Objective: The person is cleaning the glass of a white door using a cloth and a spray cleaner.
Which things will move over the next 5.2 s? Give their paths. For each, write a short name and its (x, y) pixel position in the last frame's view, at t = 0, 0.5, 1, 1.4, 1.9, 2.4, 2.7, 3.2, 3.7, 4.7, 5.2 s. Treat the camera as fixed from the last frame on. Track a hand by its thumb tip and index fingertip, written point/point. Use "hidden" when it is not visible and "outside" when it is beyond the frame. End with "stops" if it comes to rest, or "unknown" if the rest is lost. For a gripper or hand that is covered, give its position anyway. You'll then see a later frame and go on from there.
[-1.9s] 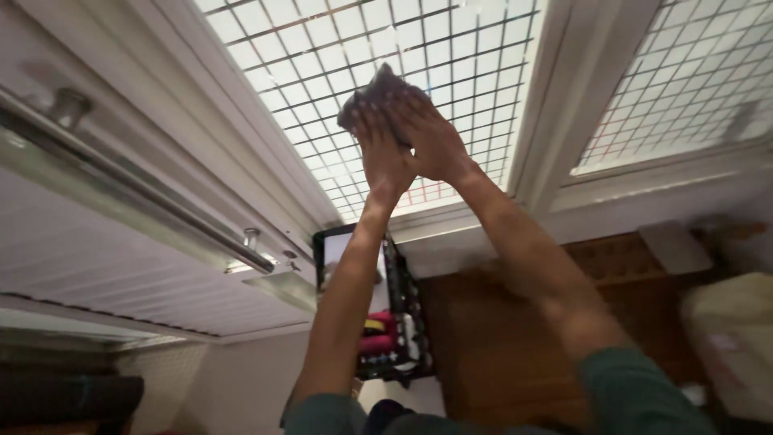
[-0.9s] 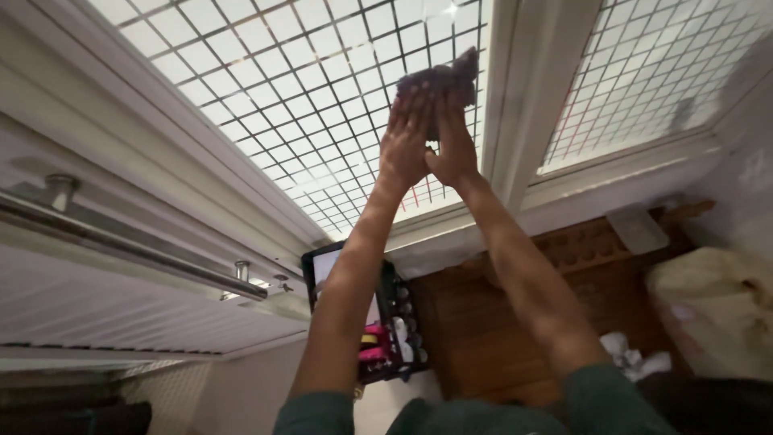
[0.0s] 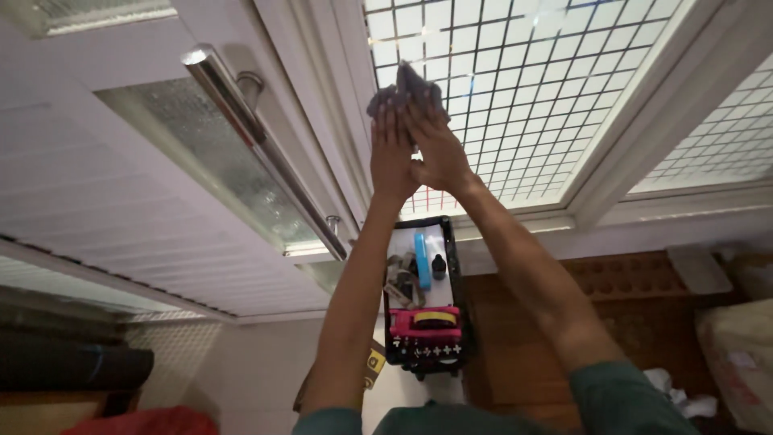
gray cleaning cloth: (407, 99) (429, 124) (412, 77) (426, 90) (529, 93) (442, 81) (497, 64) (522, 101) (631, 66) (462, 119) (398, 241)
small black spray bottle: (438, 267) (438, 267) (438, 267) (438, 267) (438, 267) (438, 267) (438, 267) hidden hidden hidden (448, 239)
left hand: (424, 147)/(403, 105) (445, 169)/(433, 122) (433, 131)/(412, 86) (455, 134)/(426, 99) (535, 147)/(527, 97) (461, 131)/(435, 89) (507, 120)/(492, 70) (535, 146)/(518, 108) (610, 118)/(629, 70) (467, 160)/(443, 130) (380, 252)/(384, 244)
right hand: (412, 161)/(403, 105) (426, 177)/(427, 126) (425, 140)/(416, 83) (446, 142)/(431, 96) (525, 149)/(537, 97) (452, 145)/(449, 91) (500, 125)/(508, 66) (528, 151)/(530, 104) (612, 114)/(646, 68) (472, 163)/(468, 128) (438, 254)/(437, 233)

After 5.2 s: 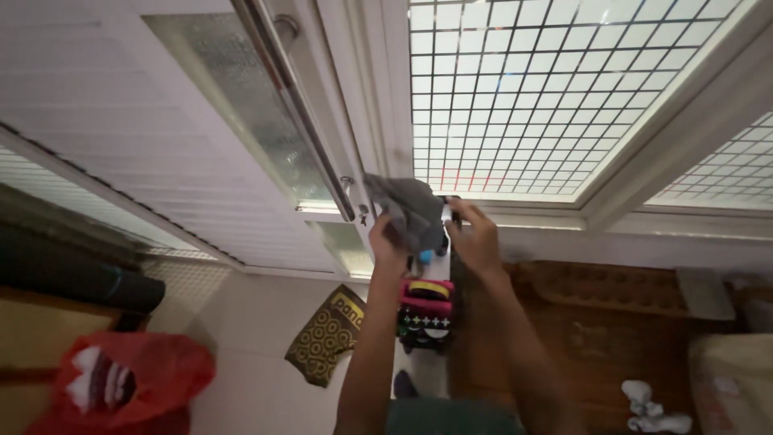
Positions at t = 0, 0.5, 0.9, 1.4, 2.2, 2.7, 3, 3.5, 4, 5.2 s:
gray cleaning cloth: (407, 209) (401, 232) (437, 258) (490, 283) (435, 273) (437, 263) (453, 259) (444, 268) (396, 272) (387, 274)
small black spray bottle: (457, 219) (466, 227) (472, 233) (541, 272) (506, 275) (495, 273) (572, 274) (522, 277) (494, 226) (458, 217)
left hand: (388, 217)/(393, 210) (361, 237)/(384, 216) (399, 260)/(415, 238) (449, 278)/(469, 261) (394, 261)/(423, 246) (397, 255)/(423, 239) (416, 255)/(439, 236) (401, 271)/(423, 247) (353, 278)/(375, 252) (350, 273)/(377, 253)
right hand: (444, 223)/(447, 202) (437, 241)/(435, 211) (469, 243)/(480, 218) (563, 277)/(587, 256) (527, 260)/(523, 233) (514, 249)/(514, 227) (630, 255)/(604, 252) (539, 255)/(557, 231) (480, 216)/(495, 197) (450, 204)/(457, 189)

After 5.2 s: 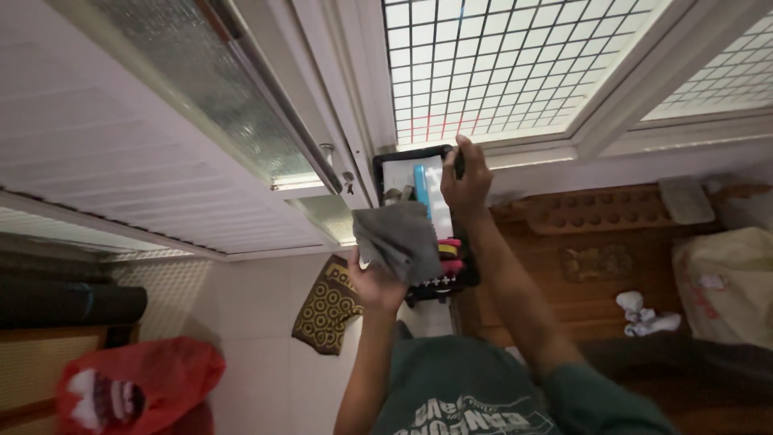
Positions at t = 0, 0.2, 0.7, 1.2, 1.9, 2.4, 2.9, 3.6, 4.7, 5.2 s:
gray cleaning cloth: (396, 240) (408, 235) (444, 216) (456, 216) (456, 214) (498, 194) (506, 193) (443, 211) (460, 219) (555, 199)
small black spray bottle: (459, 164) (484, 162) (541, 148) (572, 168) (504, 139) (551, 157) (598, 121) (492, 148) hidden (440, 195)
left hand: (356, 247)/(380, 220) (368, 242)/(390, 214) (402, 227)/(415, 214) (418, 225)/(435, 197) (416, 220)/(433, 197) (459, 195)/(479, 176) (467, 194)/(486, 176) (406, 222)/(419, 200) (440, 221)/(451, 208) (543, 200)/(523, 178)
right hand: (452, 152)/(459, 133) (479, 149)/(487, 137) (542, 146)/(575, 114) (555, 152)/(585, 128) (498, 136)/(514, 114) (551, 149)/(575, 133) (596, 111)/(635, 92) (488, 143)/(509, 118) (508, 194)/(484, 187) (585, 205)/(579, 191)

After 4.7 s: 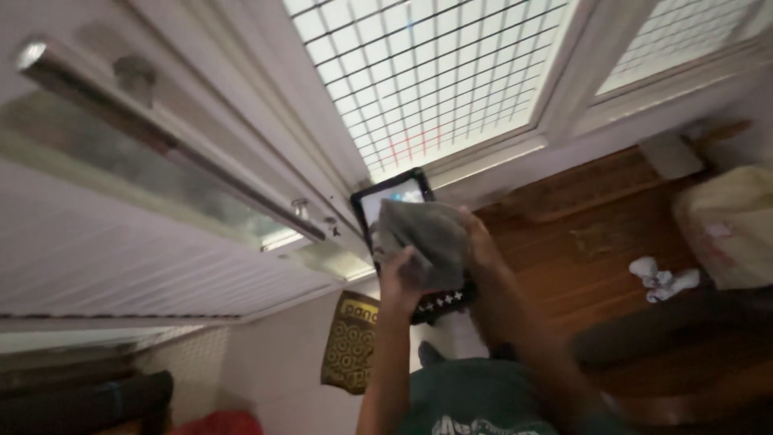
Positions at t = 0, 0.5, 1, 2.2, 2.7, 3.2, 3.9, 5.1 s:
gray cleaning cloth: (423, 242) (508, 201) (522, 214) (575, 167) (573, 128) (517, 85) (551, 56) (545, 64)
left hand: (404, 248)/(413, 232) (496, 205)/(475, 187) (485, 207)/(465, 198) (543, 212)/(528, 192) (532, 209)/(518, 191) (516, 205)/(504, 188) (508, 208)/(497, 189) (522, 155)/(509, 138)
right hand: (460, 208)/(439, 205) (536, 201)/(528, 188) (560, 199)/(539, 192) (606, 165)/(583, 154) (592, 129)/(571, 115) (524, 77)/(508, 81) (516, 86)/(532, 55) (515, 94)/(520, 65)

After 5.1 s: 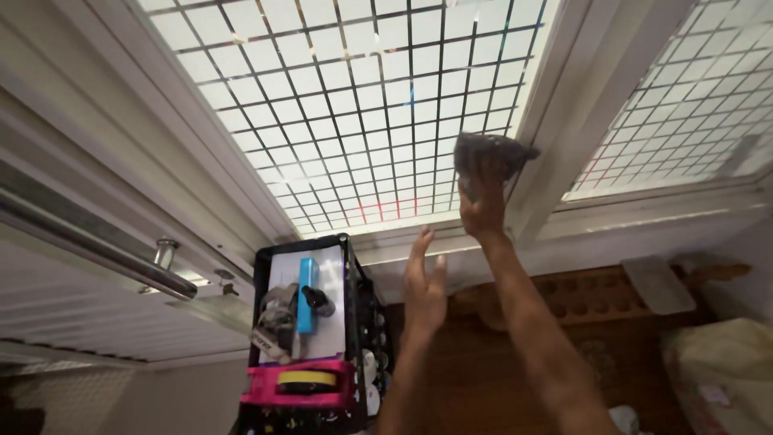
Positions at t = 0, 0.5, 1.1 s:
gray cleaning cloth: (492, 156) (465, 155) (474, 151)
left hand: (441, 257)/(432, 232) (426, 251)/(429, 227) (497, 219)/(483, 176)
right hand: (457, 182)/(463, 152) (436, 188)/(435, 158) (469, 178)/(473, 148)

